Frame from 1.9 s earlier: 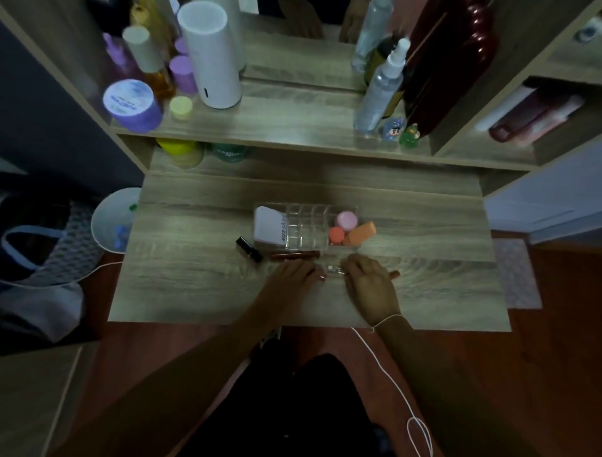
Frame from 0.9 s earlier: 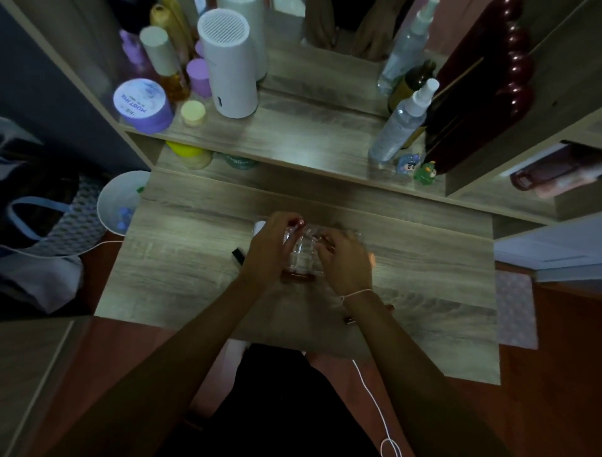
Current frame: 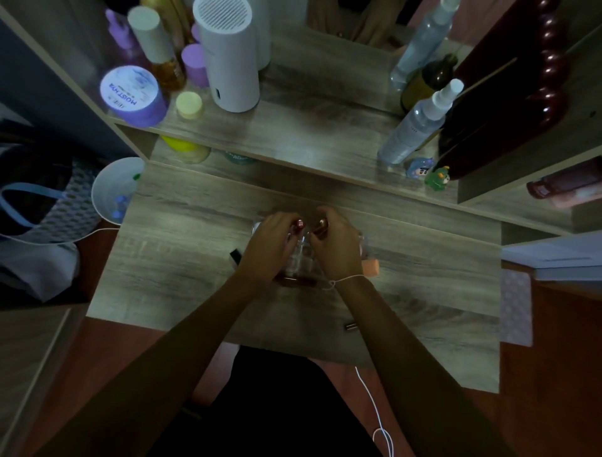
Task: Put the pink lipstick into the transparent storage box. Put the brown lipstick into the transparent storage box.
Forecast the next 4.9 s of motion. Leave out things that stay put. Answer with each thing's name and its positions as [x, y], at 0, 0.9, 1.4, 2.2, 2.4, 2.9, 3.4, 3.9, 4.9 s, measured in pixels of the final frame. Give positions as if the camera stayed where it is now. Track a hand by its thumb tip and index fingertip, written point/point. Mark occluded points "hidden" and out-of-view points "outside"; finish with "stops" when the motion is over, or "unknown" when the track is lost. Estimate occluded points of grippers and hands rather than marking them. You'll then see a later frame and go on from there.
brown lipstick: [297, 281] [297, 281] [300, 283] [305, 286] [303, 280] [292, 239] [287, 233] [291, 237] [294, 244]
brown lipstick: [353, 326] [353, 326] [371, 333] [364, 339] [352, 329] [344, 278] [341, 246] [333, 238] [331, 242]
left hand: [299, 232]/[297, 220] [287, 260]/[283, 241] [309, 296]/[309, 284] [311, 300]/[311, 286] [304, 290]/[311, 275] [297, 247]/[300, 232] [300, 240]/[296, 225] [299, 245]/[300, 233] [291, 255]/[284, 238]
right hand: [310, 235]/[317, 210] [317, 246]/[323, 225] [360, 310]/[365, 293] [349, 316]/[362, 305] [340, 311]/[348, 288] [333, 266]/[345, 244] [328, 241]/[333, 228] [329, 246]/[328, 232] [333, 252]/[343, 235]

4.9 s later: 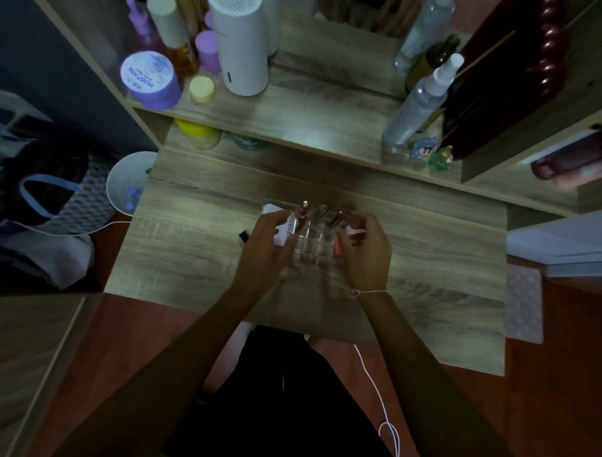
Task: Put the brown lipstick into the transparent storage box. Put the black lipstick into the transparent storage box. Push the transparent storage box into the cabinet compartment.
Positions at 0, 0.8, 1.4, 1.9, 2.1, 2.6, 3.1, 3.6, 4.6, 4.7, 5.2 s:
black lipstick: [245, 236] [256, 241] [265, 259] [334, 230] [329, 233] [328, 230] stops
left hand: [298, 233]/[291, 216] [220, 265]/[203, 241] [218, 270]/[200, 244] [265, 272]/[253, 240] [267, 273]/[255, 241] [263, 273]/[250, 241] [261, 271]/[249, 238] [261, 269]/[246, 237] [264, 268]/[250, 234] [265, 268]/[251, 233] [271, 266]/[254, 230]
right hand: [338, 231]/[348, 215] [241, 255]/[244, 236] [242, 263]/[247, 257] [321, 240]/[329, 233] [316, 240]/[323, 233] [316, 238]/[324, 228] [317, 239]/[321, 226] [312, 236]/[324, 223] [318, 238]/[324, 228] [325, 245]/[330, 238] [348, 266]/[361, 264]

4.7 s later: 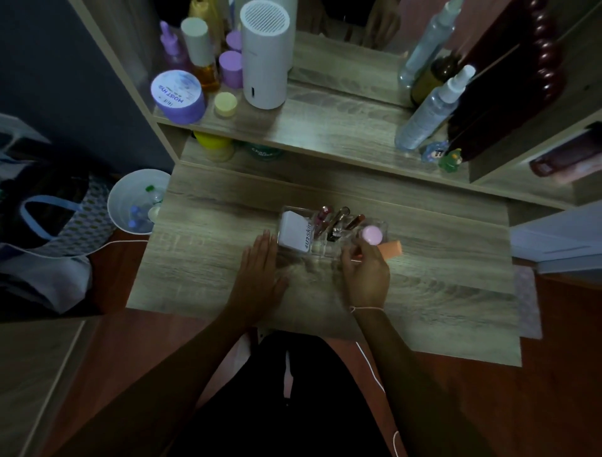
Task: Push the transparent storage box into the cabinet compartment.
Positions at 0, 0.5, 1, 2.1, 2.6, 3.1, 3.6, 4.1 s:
transparent storage box: [330, 236] [330, 236] [330, 236] [365, 238] [416, 244] [452, 239] [456, 235] [455, 234]
left hand: [290, 273]/[272, 240] [295, 271]/[275, 237] [292, 273]/[277, 235] [330, 278]/[320, 229] [383, 284]/[378, 234] [425, 279]/[415, 234] [432, 274]/[421, 232] [426, 276]/[410, 237]
right hand: [348, 247]/[351, 241] [369, 267]/[381, 264] [345, 268]/[371, 259] [384, 271]/[406, 266] [429, 277]/[457, 269] [465, 270]/[496, 258] [469, 264]/[499, 252] [473, 265]/[503, 256]

